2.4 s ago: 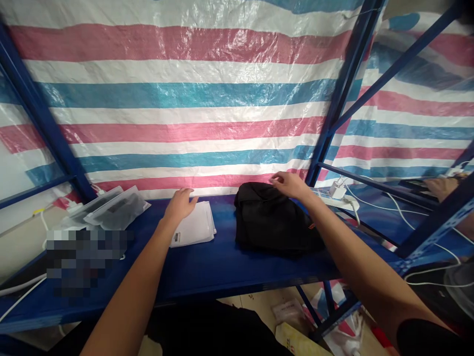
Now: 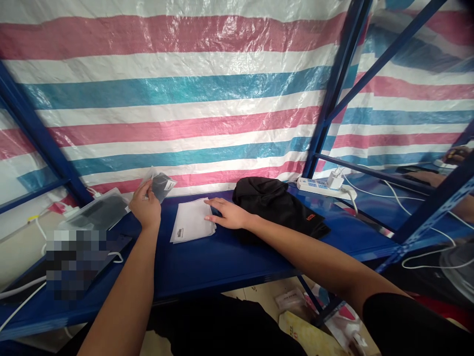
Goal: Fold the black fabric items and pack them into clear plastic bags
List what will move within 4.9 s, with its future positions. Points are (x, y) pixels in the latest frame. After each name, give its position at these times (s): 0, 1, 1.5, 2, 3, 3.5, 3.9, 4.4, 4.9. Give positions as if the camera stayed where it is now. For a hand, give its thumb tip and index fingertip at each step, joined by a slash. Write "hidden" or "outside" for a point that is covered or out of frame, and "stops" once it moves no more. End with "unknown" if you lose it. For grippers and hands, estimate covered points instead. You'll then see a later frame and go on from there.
black fabric item: (159, 186) (199, 198) (215, 204) (221, 203) (219, 204) (222, 193) (217, 202) (218, 199) (222, 192)
clear plastic bag: (156, 185) (198, 196) (212, 201) (218, 202) (215, 203) (218, 193) (213, 202) (215, 198) (207, 194)
left hand: (152, 190)/(154, 181) (186, 191)/(190, 181) (192, 195)/(195, 195) (223, 200)/(227, 193) (208, 200)/(213, 196) (206, 194)/(196, 176) (200, 191)/(211, 196) (205, 196)/(209, 204) (196, 191)/(193, 206)
right hand: (206, 219)/(203, 203) (208, 203)/(207, 195) (226, 199)/(228, 192) (228, 195)/(227, 193) (224, 211)/(220, 196) (226, 194)/(228, 193) (221, 198)/(222, 198) (218, 206)/(218, 203) (227, 199)/(226, 196)

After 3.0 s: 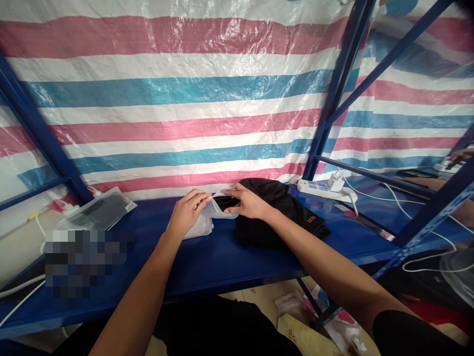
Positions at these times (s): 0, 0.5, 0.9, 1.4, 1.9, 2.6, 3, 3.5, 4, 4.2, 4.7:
black fabric item: (221, 205) (223, 194) (218, 203) (219, 200) (223, 193) (232, 190) (215, 195) (210, 192) (210, 192) (211, 193) (257, 193)
clear plastic bag: (217, 203) (221, 193) (216, 202) (217, 198) (209, 195) (189, 212) (193, 221) stops
left hand: (209, 200)/(214, 197) (208, 194)/(198, 176) (201, 191)/(212, 196) (206, 196)/(210, 204) (198, 191)/(194, 206) (176, 208)/(175, 202) (207, 198)/(207, 189) (198, 190)/(196, 181) (201, 202)/(200, 187) (201, 201)/(200, 186) (237, 196)/(254, 203)
right hand: (225, 211)/(221, 196) (228, 194)/(229, 193) (223, 198)/(223, 198) (219, 206)/(219, 204) (229, 200)/(227, 196) (236, 193)/(235, 190) (227, 190)/(226, 192) (226, 193)/(229, 184) (228, 197)/(228, 192) (231, 195)/(231, 193) (261, 152)/(260, 148)

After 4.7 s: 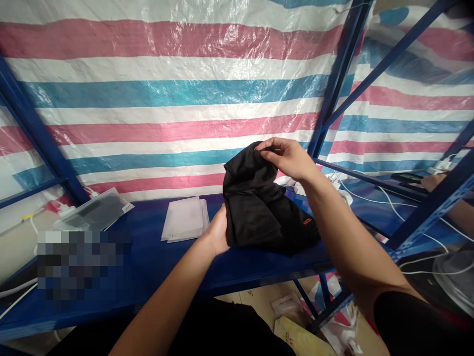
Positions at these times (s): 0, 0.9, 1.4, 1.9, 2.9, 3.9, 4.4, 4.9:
left hand: (234, 198)/(251, 205) (216, 206)/(212, 217) (189, 215)/(184, 206) (191, 219)/(189, 209) (148, 208)/(124, 202) (146, 211)/(124, 211) (152, 211)/(135, 211) (147, 213)/(127, 209)
right hand: (258, 155)/(257, 151) (236, 169)/(239, 171) (209, 209)/(203, 207) (210, 211)/(201, 207) (209, 212)/(200, 206) stops

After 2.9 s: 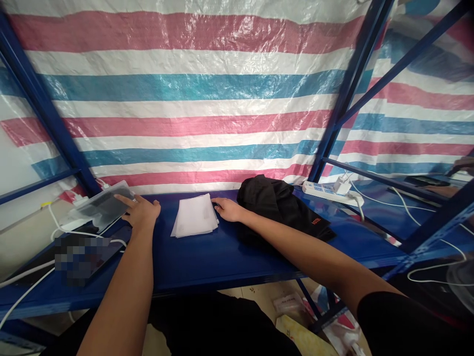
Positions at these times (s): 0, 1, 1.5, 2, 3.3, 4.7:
black fabric item: (108, 206) (108, 206) (108, 206) (108, 206) (117, 207) (119, 212)
clear plastic bag: (104, 206) (104, 206) (104, 206) (104, 206) (117, 207) (120, 210)
left hand: (157, 202)/(134, 195) (154, 205)/(134, 203) (160, 205)/(144, 205) (155, 206)/(136, 202) (157, 200)/(125, 192) (146, 193)/(132, 196)

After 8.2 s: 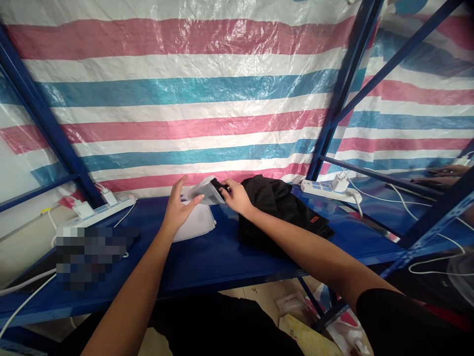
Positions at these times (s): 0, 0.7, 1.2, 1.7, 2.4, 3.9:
black fabric item: (210, 191) (222, 187) (226, 187) (211, 193) (238, 195) (271, 206)
clear plastic bag: (204, 193) (198, 191) (189, 216) (197, 218) (197, 218) (183, 215)
left hand: (202, 196)/(193, 180) (193, 192)/(191, 199) (185, 209)/(171, 196) (207, 208)/(206, 198) (207, 174)/(204, 164) (208, 207)/(205, 196)
right hand: (221, 189)/(219, 189) (220, 186)/(219, 182) (227, 184)/(226, 184) (217, 190)/(214, 190) (250, 218)/(251, 226) (240, 202)/(241, 188)

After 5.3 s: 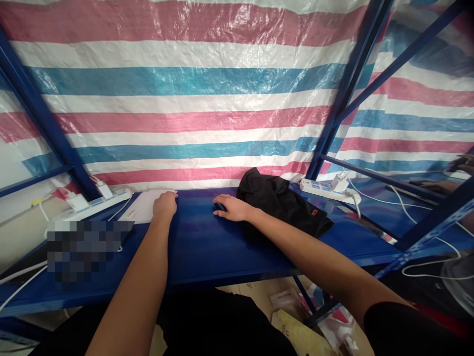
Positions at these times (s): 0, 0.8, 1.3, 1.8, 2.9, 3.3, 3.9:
black fabric item: (264, 198) (264, 205) (253, 194) (210, 206) (198, 223) (201, 222) (205, 221)
left hand: (172, 202)/(178, 197) (198, 196)/(202, 194) (212, 192)/(211, 183) (197, 182)/(197, 179) (185, 192)/(180, 193) (187, 188)/(186, 192) (203, 180)/(212, 182)
right hand: (215, 212)/(212, 203) (259, 183)/(263, 180) (250, 175)/(251, 174) (232, 212)/(223, 197) (213, 211)/(214, 210) (213, 209)/(214, 207) (213, 211)/(215, 215)

